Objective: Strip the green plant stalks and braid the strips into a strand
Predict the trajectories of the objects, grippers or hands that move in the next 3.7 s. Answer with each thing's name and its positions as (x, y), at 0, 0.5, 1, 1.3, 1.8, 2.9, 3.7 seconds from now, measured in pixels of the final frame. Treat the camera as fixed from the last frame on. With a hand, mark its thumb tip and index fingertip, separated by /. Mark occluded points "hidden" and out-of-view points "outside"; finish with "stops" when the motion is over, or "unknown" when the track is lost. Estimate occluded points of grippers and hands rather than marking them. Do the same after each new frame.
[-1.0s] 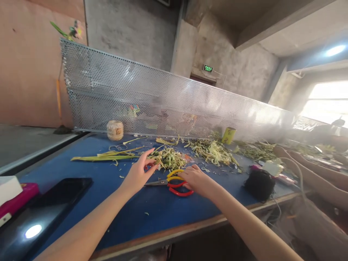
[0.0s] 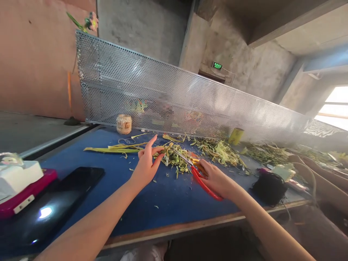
small braided bundle of green plant strips: (167, 150) (171, 155) (172, 156) (172, 155) (172, 155) (172, 156) (182, 157)
scissors with red and yellow handles: (196, 170) (195, 170) (196, 171) (197, 172) (198, 172) (198, 173) (208, 173)
left hand: (163, 154)/(157, 137) (166, 159)/(164, 140) (166, 159)/(165, 141) (167, 159)/(165, 140) (167, 160)/(166, 140) (168, 159)/(167, 141) (178, 158)/(176, 138)
right hand: (192, 176)/(197, 173) (190, 176)/(195, 175) (190, 177)/(198, 178) (191, 178)/(198, 179) (192, 177)/(198, 180) (193, 178)/(198, 181) (202, 176)/(211, 182)

